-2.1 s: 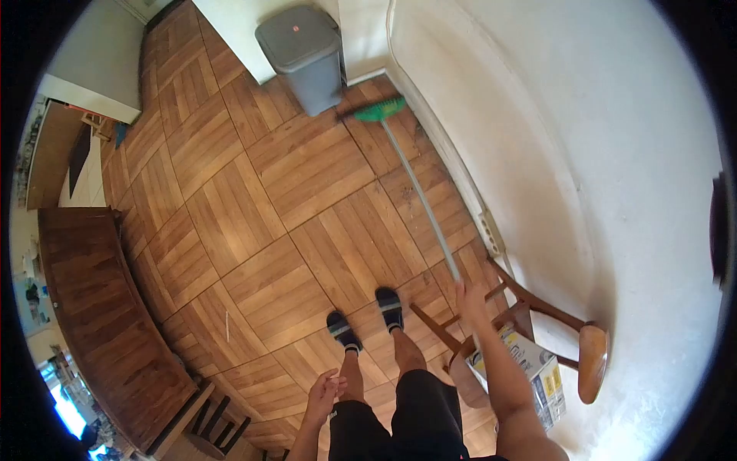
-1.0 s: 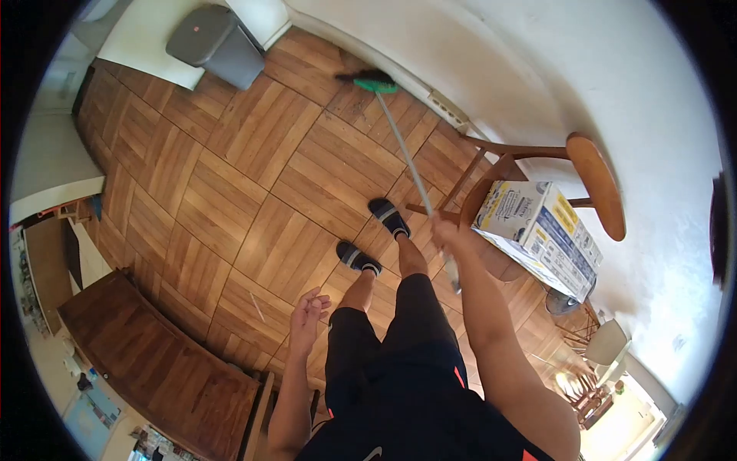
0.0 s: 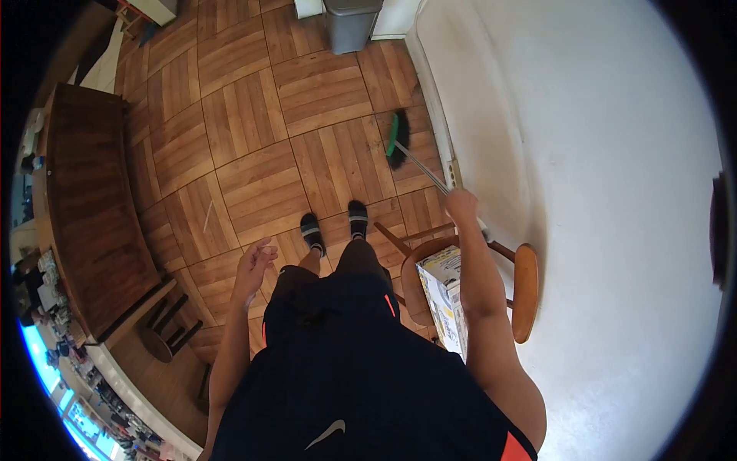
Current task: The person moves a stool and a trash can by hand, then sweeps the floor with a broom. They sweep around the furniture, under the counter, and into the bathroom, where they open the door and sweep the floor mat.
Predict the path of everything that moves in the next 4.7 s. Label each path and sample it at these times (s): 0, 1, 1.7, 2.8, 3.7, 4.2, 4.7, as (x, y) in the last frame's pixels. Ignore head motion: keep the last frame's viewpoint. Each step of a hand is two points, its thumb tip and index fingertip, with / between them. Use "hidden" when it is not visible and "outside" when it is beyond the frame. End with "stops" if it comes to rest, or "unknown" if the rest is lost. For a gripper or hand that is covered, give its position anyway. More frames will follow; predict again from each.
green broom with gray handle: (419, 165) (349, 179) (362, 252) (279, 297) (250, 355) (189, 236) (167, 245)
left hand: (267, 248)/(271, 241) (252, 234)/(256, 226) (228, 235)/(233, 227) (233, 360)/(234, 349) (255, 392)/(251, 386) (221, 379)/(223, 374) (190, 369)/(193, 364)
right hand: (453, 196)/(453, 200) (397, 225)/(402, 226) (397, 309)/(400, 312) (306, 267)/(311, 264) (255, 327)/(258, 324) (201, 197)/(207, 190) (174, 207)/(181, 201)

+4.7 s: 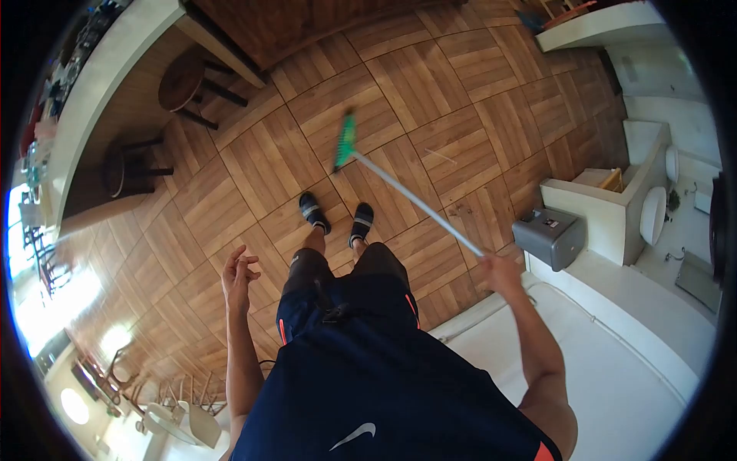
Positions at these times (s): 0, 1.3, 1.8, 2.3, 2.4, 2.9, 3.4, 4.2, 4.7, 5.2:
green broom with gray handle: (410, 196) (461, 175) (410, 195) (496, 236) (486, 251) (360, 348) (455, 297) (453, 315) (508, 226) (459, 333)
left hand: (244, 257)/(245, 247) (227, 183)/(232, 180) (284, 200)/(286, 191) (317, 223)/(320, 211) (327, 219)/(331, 207) (338, 240)/(342, 234) (323, 262)/(324, 251) (398, 307)/(393, 294) (357, 328)/(349, 312) (390, 261)/(390, 252)
right hand: (485, 261)/(484, 258) (480, 239)/(481, 243) (443, 252)/(446, 255) (502, 295)/(500, 297) (479, 314)/(476, 317) (318, 400)/(315, 399) (430, 334)/(425, 334) (435, 374)/(434, 375) (482, 257)/(477, 264) (428, 392)/(427, 390)

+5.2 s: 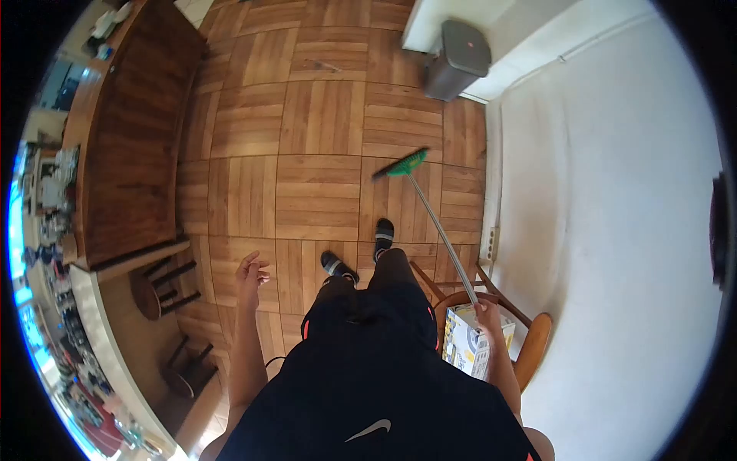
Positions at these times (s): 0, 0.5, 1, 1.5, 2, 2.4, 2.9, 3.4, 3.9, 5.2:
green broom with gray handle: (439, 226) (450, 127) (452, 102) (408, 87) (308, 275) (270, 211) (244, 146) (301, 264) (282, 259) (236, 253)
left hand: (257, 261)/(259, 254) (295, 227)/(292, 223) (346, 194)/(339, 194) (330, 225)/(332, 230) (329, 293)/(321, 288) (319, 304)/(322, 303) (277, 274)/(280, 273) (293, 268)/(298, 268) (345, 313)/(346, 310) (348, 282)/(350, 277)
right hand: (476, 303)/(476, 301) (482, 168)/(483, 170) (512, 148)/(512, 152) (475, 112)/(476, 115) (337, 220)/(329, 226) (292, 158)/(296, 156) (271, 66)/(280, 61) (306, 226)/(309, 224) (275, 206)/(278, 202) (261, 217)/(266, 213)

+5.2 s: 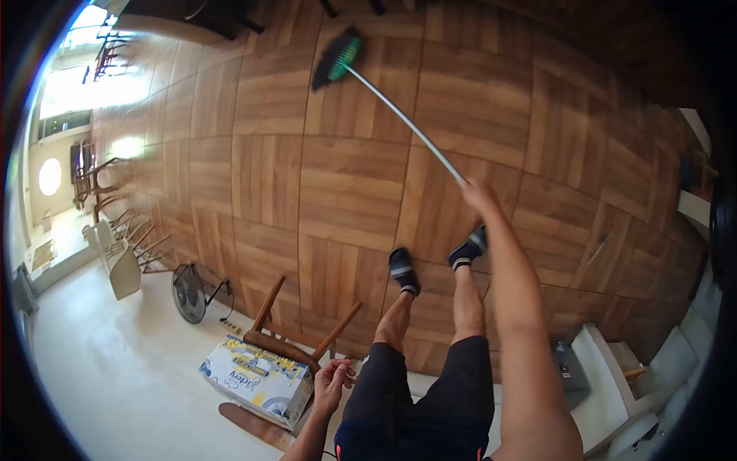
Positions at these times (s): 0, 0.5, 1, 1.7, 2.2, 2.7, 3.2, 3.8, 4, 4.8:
green broom with gray handle: (401, 115) (566, 175) (566, 88) (647, 138) (687, 202) (641, 206) (694, 277) (431, 315) (408, 286) (583, 349)
left hand: (343, 365)/(350, 362) (445, 301)/(446, 299) (483, 158)/(478, 165) (548, 172)/(540, 179) (578, 168)/(571, 172) (653, 165)/(638, 164) (660, 81)/(651, 85) outside outside (652, 169)/(640, 167)
right hand: (460, 180)/(463, 185) (615, 306)/(612, 317) (592, 152)/(591, 170) (643, 182)/(634, 196) (680, 255)/(667, 271) (649, 284)/(644, 291) (680, 352)/(675, 360) (258, 390)/(237, 382) (270, 319)/(249, 314) (505, 407)/(482, 402)

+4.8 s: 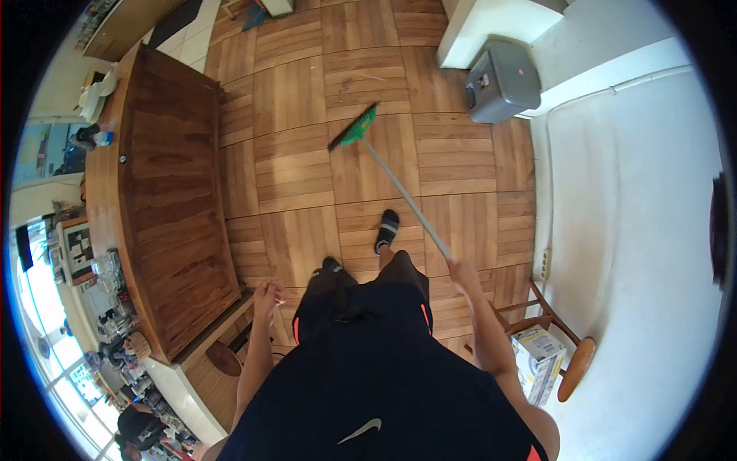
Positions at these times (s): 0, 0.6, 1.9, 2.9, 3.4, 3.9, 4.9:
green broom with gray handle: (403, 192) (481, 170) (417, 12) (355, 47) (412, 107) (330, 97) (498, 59)
left hand: (273, 282)/(277, 281) (283, 241)/(288, 241) (313, 163)/(315, 166) (313, 210)/(316, 213) (300, 261)/(305, 260) (292, 288)/(296, 287) (297, 138)/(299, 138)
right hand: (450, 260)/(455, 270) (510, 222)/(512, 237) (476, 16)/(484, 21) (401, 58)/(405, 61) (496, 141)/(503, 149) (372, 123)/(381, 132) (541, 87)/(540, 93)

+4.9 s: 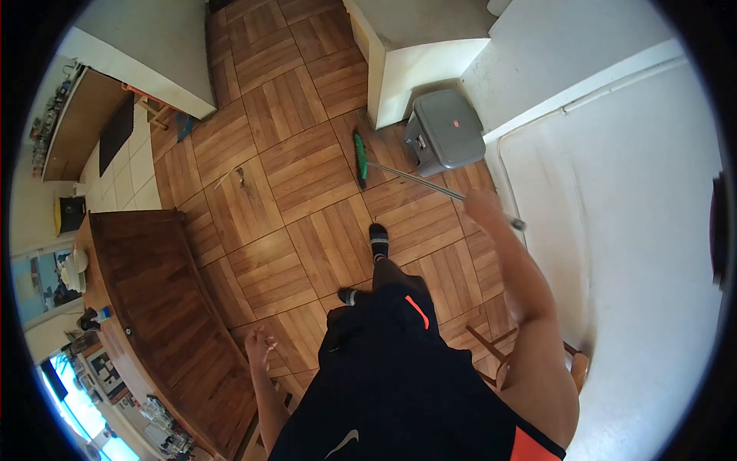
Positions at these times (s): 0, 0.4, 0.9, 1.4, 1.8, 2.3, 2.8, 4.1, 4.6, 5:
green broom with gray handle: (417, 180) (426, 155) (413, 180) (500, 301) (535, 219) (553, 213) (572, 235) (524, 246) (494, 224) (503, 232)
gray lidded trash can: (444, 133) (444, 133) (444, 133) (444, 133) (444, 133) (444, 133) (444, 133) (444, 133) (440, 129) (432, 143)
left hand: (261, 330)/(263, 326) (280, 316)/(283, 314) (276, 303)/(278, 301) (295, 281)/(297, 281) (318, 320)/(318, 318) (375, 343)/(373, 342) (391, 327)/(384, 327) (456, 215)/(455, 221) (448, 147)/(437, 151) (434, 152)/(426, 153)
right hand: (470, 201)/(471, 205) (469, 170)/(468, 172) (446, 201)/(447, 203) (522, 358)/(524, 359) (545, 244)/(544, 244) (561, 242)/(560, 243) (579, 262)/(577, 262) (541, 306)/(541, 306) (512, 286)/(513, 289) (527, 292)/(530, 297)

